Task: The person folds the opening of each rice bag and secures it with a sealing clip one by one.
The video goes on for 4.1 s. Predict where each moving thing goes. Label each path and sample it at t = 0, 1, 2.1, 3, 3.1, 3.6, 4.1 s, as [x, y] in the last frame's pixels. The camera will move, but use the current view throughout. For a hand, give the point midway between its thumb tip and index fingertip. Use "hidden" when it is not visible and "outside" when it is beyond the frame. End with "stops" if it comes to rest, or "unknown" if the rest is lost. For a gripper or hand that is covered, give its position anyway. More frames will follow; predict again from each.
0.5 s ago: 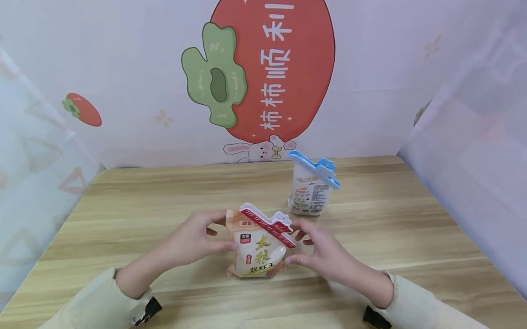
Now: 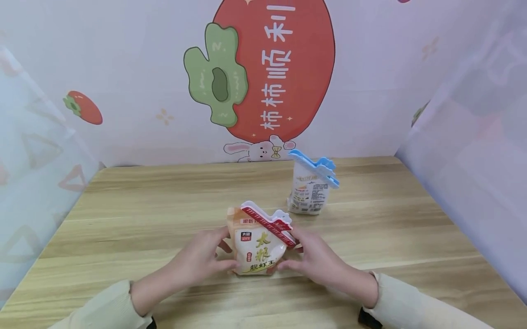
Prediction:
orange rice bag with red clip: [259, 242] [253, 236] [248, 219] [245, 201] [245, 200] [243, 195] [241, 191]
left hand: [242, 254] [239, 248] [233, 230] [230, 212] [230, 211] [228, 206] [227, 203]
right hand: [275, 250] [268, 243] [262, 226] [257, 207] [257, 206] [255, 202] [253, 199]

